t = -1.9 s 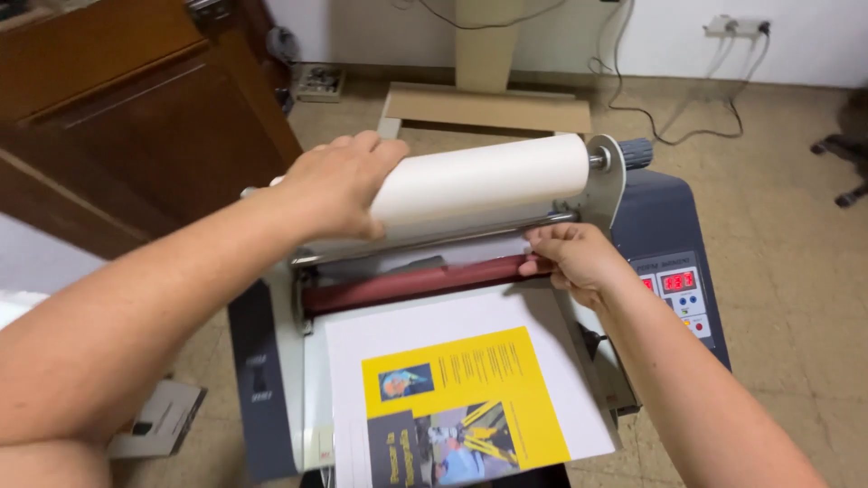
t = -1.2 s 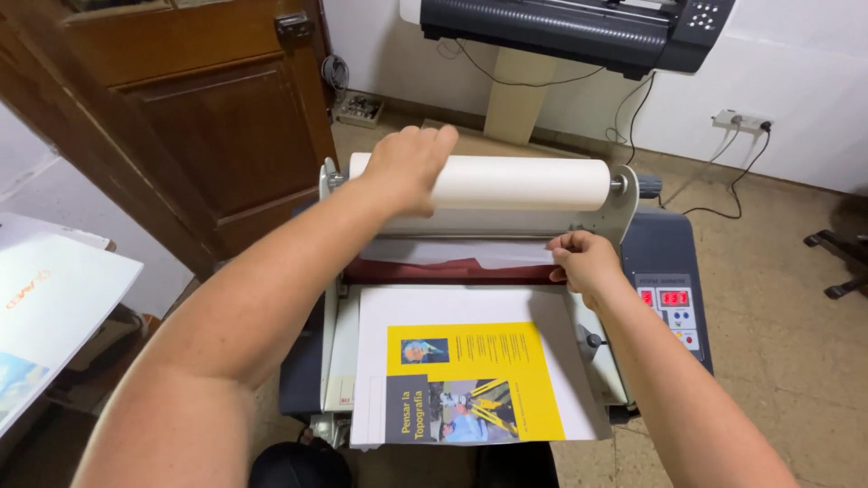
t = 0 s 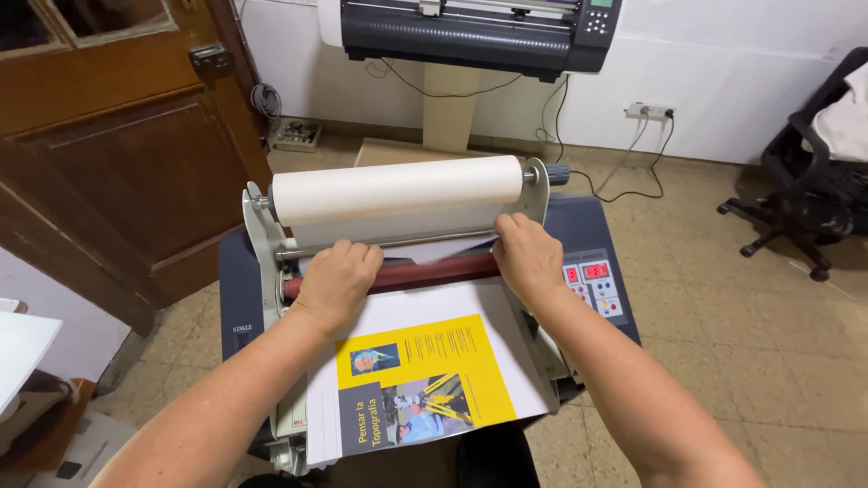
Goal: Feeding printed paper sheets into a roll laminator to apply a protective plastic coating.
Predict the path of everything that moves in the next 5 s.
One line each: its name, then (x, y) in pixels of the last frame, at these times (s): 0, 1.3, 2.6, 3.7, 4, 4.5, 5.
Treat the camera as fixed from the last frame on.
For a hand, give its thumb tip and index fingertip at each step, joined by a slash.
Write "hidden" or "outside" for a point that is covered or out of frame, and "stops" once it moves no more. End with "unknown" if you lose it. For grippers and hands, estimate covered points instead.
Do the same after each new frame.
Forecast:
translucent laminating film end: (414, 251) (426, 252) (393, 269) (405, 266) (415, 253) (410, 263) (412, 278)
left hand: (360, 271)/(369, 262) (436, 250)/(434, 247) (440, 255)/(435, 256) (436, 261)/(435, 265) (388, 258)/(388, 263) (321, 287)/(329, 291) (330, 307)/(332, 310)
right hand: (506, 244)/(504, 238) (575, 172)/(574, 159) (406, 203)/(413, 163) (471, 252)/(472, 246) (493, 251)/(496, 259) (494, 261)/(499, 268) (498, 280)/(500, 284)

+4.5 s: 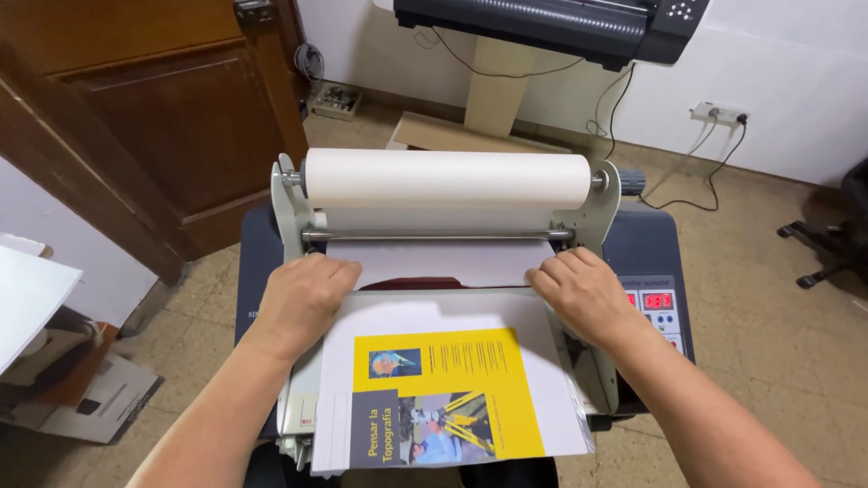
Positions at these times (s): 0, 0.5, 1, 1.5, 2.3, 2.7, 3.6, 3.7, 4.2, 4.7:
translucent laminating film end: (441, 262) (442, 279) (445, 292) (444, 300) (434, 309) (430, 266) stops
yellow printed book cover sheets: (441, 384) (441, 384) (441, 384) (441, 384) (456, 431) (508, 406) (451, 350) (449, 351) (443, 355) (436, 350)
left hand: (341, 276)/(349, 281) (348, 298)/(350, 302) (349, 317)/(349, 331) (379, 355)/(407, 330) (384, 386)/(428, 346) (398, 375)/(408, 340) (422, 414)/(434, 361) (424, 422)/(437, 366) (318, 485)/(336, 425) (396, 389)/(394, 312)
right hand: (536, 272)/(540, 280) (538, 294)/(539, 299) (551, 318)/(534, 312) (533, 334)/(533, 334) outside/(514, 472) outside/(656, 453) (569, 405)/(510, 374) (568, 407)/(507, 375) (576, 395)/(506, 361) (561, 381)/(495, 350)

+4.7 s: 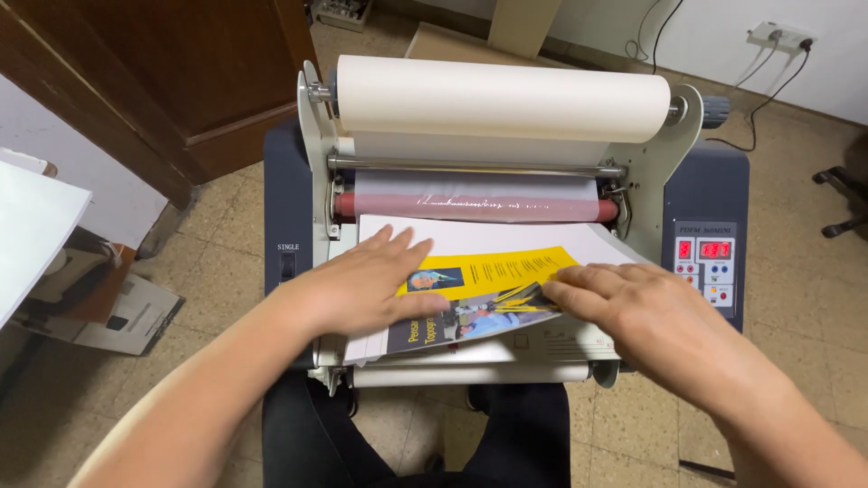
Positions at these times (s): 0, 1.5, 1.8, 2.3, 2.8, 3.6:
left hand: (443, 322)/(435, 243) (450, 365)/(457, 324) (450, 363)/(456, 321) (449, 401)/(462, 377) (416, 380)/(426, 358) (329, 327)/(274, 298)
right hand: (611, 322)/(544, 288) (526, 372)/(521, 325) (525, 366)/(521, 323) (518, 405)/(523, 378) (600, 416)/(606, 399) (717, 325)/(735, 308)

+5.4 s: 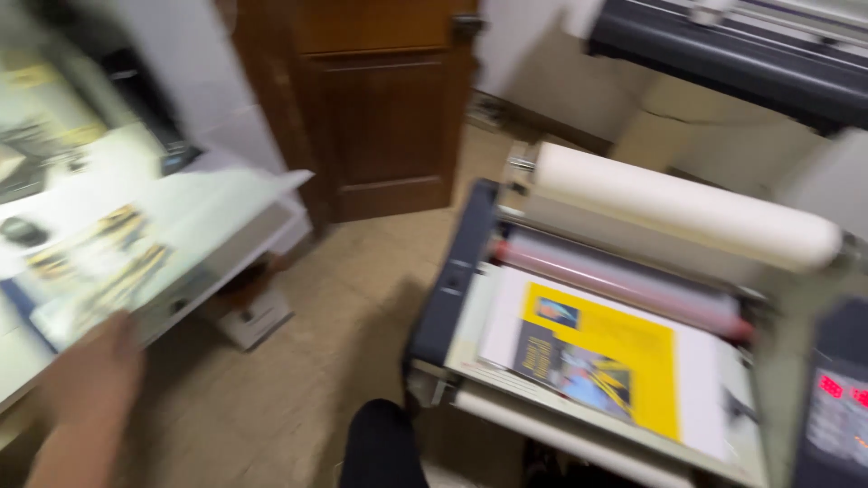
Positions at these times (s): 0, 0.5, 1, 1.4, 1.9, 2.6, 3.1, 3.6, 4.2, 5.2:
white printed sheet with orange logo: (163, 244) (409, 381) outside (558, 477) outside (615, 476) (613, 469) (614, 466) (607, 467) (596, 459)
right hand: (797, 476)/(799, 432) outside/(531, 417) outside outside unknown

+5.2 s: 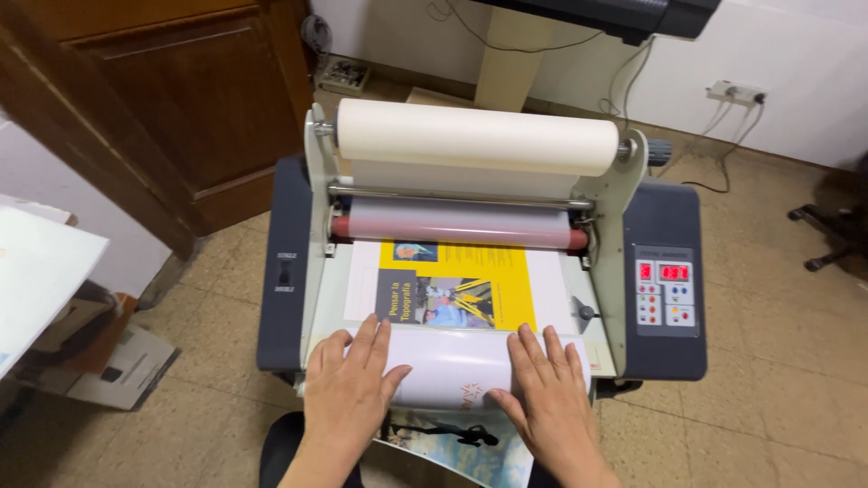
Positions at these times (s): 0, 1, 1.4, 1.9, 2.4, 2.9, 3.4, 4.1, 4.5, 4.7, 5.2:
left hand: (407, 368)/(383, 323) (403, 357)/(383, 314) (404, 351)/(386, 318) (399, 353)/(384, 318) (402, 354)/(384, 315) (403, 350)/(385, 312) (404, 344)/(383, 310) (404, 358)/(377, 325) (405, 350)/(381, 316) (408, 359)/(390, 330) (407, 361)/(390, 330)
right hand: (494, 393)/(512, 337) (521, 376)/(529, 343) (517, 378)/(528, 343) (511, 378)/(527, 340) (509, 376)/(528, 335) (510, 372)/(528, 332) (510, 368)/(528, 328) (513, 363)/(536, 336) (512, 373)/(536, 338) (512, 372)/(537, 337) (506, 377)/(536, 333)

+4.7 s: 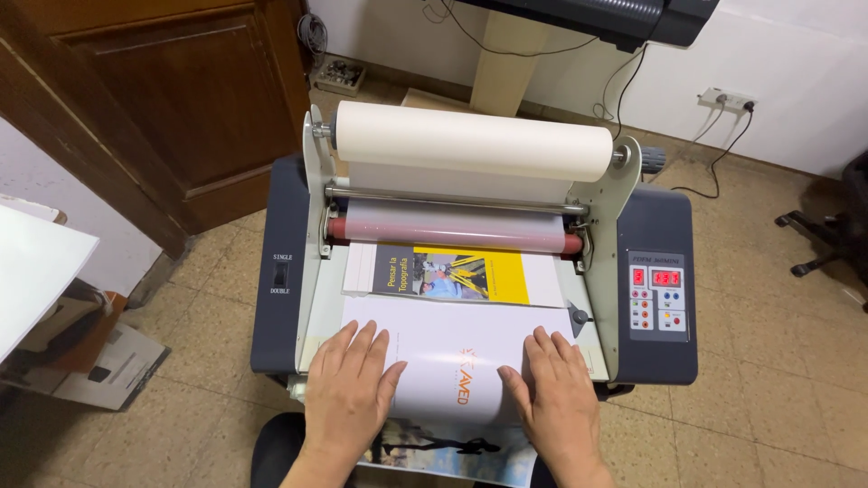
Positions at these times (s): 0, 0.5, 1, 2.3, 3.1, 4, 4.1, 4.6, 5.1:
white printed sheet with orange logo: (450, 386) (451, 383) (452, 382) (452, 379) (451, 375) (450, 370) stops
left hand: (402, 361)/(384, 332) (401, 364)/(384, 332) (401, 361)/(384, 332) (401, 358)/(384, 324) (409, 359)/(384, 316) (408, 350)/(385, 309) stops
right hand: (505, 375)/(530, 340) (499, 380)/(529, 336) (499, 386)/(527, 338) (498, 377)/(527, 332) (499, 369)/(526, 325) (498, 361)/(523, 320) (498, 360)/(523, 319) stops

